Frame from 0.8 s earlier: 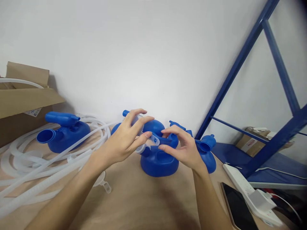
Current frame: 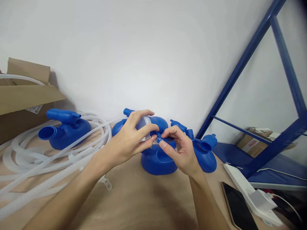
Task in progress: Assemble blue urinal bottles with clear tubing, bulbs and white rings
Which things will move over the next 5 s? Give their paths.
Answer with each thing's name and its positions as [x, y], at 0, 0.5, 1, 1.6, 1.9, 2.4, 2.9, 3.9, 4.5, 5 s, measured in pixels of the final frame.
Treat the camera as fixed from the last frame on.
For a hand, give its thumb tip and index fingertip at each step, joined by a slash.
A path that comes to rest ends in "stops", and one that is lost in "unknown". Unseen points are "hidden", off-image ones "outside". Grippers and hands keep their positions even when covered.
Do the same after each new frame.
blue urinal bottle with bulb: [158, 160] [157, 160] [153, 161] [153, 162] [157, 161] [165, 160] [176, 164] [189, 113] [211, 143] [217, 151]
clear cap with strap: [145, 125] [145, 127] [143, 125] [143, 125] [146, 127] [148, 129] [165, 150] [242, 111] [219, 130] [212, 136]
clear corrugated tube: [62, 175] [62, 175] [62, 175] [62, 175] [62, 175] [62, 175] [62, 175] [99, 71] [186, 76] [207, 77]
left hand: [155, 136]/[158, 131] [151, 134]/[159, 133] [154, 137]/[163, 135] [156, 139]/[165, 138] [157, 142]/[166, 130] [144, 136]/[160, 131] [161, 158]/[172, 155] [155, 140]/[169, 131] [149, 144]/[162, 134] [143, 149]/[154, 137]
right hand: [159, 140]/[161, 138] [159, 143]/[162, 143] [161, 143]/[163, 142] [162, 145]/[165, 143] [166, 142]/[167, 138] [170, 150]/[167, 136] [167, 154]/[167, 151] [207, 117]/[201, 117] unknown

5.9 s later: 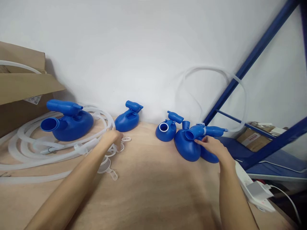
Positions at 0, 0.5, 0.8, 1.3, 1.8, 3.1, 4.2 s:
blue urinal bottle: [187, 146] [186, 151] [201, 156] [193, 167] [182, 167] [181, 190] [166, 188]
blue bulb with clip: [195, 132] [190, 133] [193, 135] [184, 143] [176, 139] [172, 131] [161, 202]
white plastic ring: [126, 139] [129, 140] [132, 136] [161, 132] [156, 134] [163, 115] [142, 220]
white plastic ring: [119, 147] [119, 147] [119, 147] hidden hidden [121, 145] [126, 136]
left hand: [120, 155]/[122, 142] [125, 144]/[125, 142] [133, 136]/[131, 137] [162, 137]/[153, 134] [164, 140]/[153, 134] [121, 152]/[122, 144] [128, 139]/[130, 133]
right hand: [195, 139]/[202, 143] [191, 150]/[196, 151] [193, 137]/[198, 125] [176, 150]/[174, 134] [166, 145]/[168, 133] [171, 130]/[165, 124] [161, 202]/[143, 181]

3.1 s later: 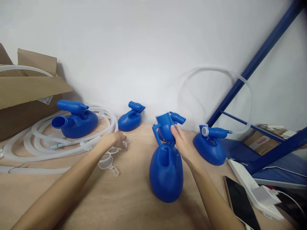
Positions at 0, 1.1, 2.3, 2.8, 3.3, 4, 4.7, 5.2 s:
blue urinal bottle: [166, 174] [162, 183] [167, 178] [166, 175] [168, 176] [170, 173] [159, 166] [159, 165]
blue bulb with clip: [166, 127] [152, 188] [155, 175] [155, 172] [160, 170] [160, 166] [152, 150] [151, 149]
white plastic ring: [163, 114] [137, 206] [140, 184] [141, 183] [146, 181] [146, 176] [142, 152] [144, 149]
white plastic ring: [123, 143] [128, 135] [139, 144] [140, 146] [140, 145] [139, 142] [138, 139] [140, 138]
clear corrugated tube: [62, 152] [62, 152] [62, 152] [62, 152] [62, 152] [62, 152] [62, 152] [74, 148]
left hand: [123, 150]/[124, 143] [130, 138]/[132, 133] [138, 147]/[143, 139] [139, 152]/[140, 144] [146, 136]/[143, 141] [154, 142]/[156, 146] [131, 124]/[130, 123] [92, 142]/[92, 138]
right hand: [171, 129]/[165, 124] [157, 195]/[141, 177] [161, 179]/[148, 166] [160, 180]/[148, 167] [164, 174]/[150, 164] [163, 170]/[151, 161] [159, 146]/[151, 148] [159, 143]/[153, 147]

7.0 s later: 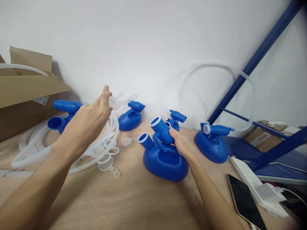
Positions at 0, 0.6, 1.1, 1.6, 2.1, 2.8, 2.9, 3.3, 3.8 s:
clear corrugated tube: [43, 152] [34, 137] [67, 136] [95, 143] [106, 148] [99, 136] [99, 136] [101, 136] [97, 136]
left hand: [110, 108]/[112, 93] [113, 118]/[125, 111] [134, 133]/[141, 133] [150, 151]/[149, 130] [148, 146]/[147, 129] [149, 148]/[152, 136] [150, 148]/[150, 136] [154, 144]/[153, 134] [154, 145]/[151, 145]
right hand: [168, 127]/[162, 129] [166, 126]/[162, 131] [170, 125]/[163, 130] [172, 124]/[164, 129] [173, 124]/[166, 130] [172, 125]/[164, 129] stops

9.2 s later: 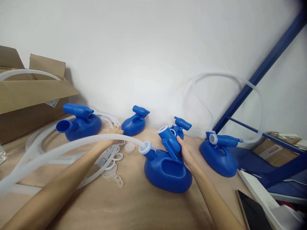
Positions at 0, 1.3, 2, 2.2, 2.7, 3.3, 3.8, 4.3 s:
blue bulb with clip: [170, 139] [175, 134] [197, 134] [200, 133] [209, 131] [201, 132] [182, 118] [190, 117]
white plastic ring: [163, 128] [175, 121] [216, 138] [219, 137] [231, 136] [224, 137] [201, 122] [211, 117]
clear corrugated tube: hidden [79, 136] [91, 160] [89, 150] [91, 150] [96, 152] [91, 163] [92, 162]
right hand: [175, 134]/[165, 137] [182, 134]/[177, 131] [193, 135]/[195, 129] [199, 135]/[198, 126] [203, 135]/[210, 124] [196, 136]/[201, 122] [177, 123]/[183, 112] [188, 122]/[209, 107]

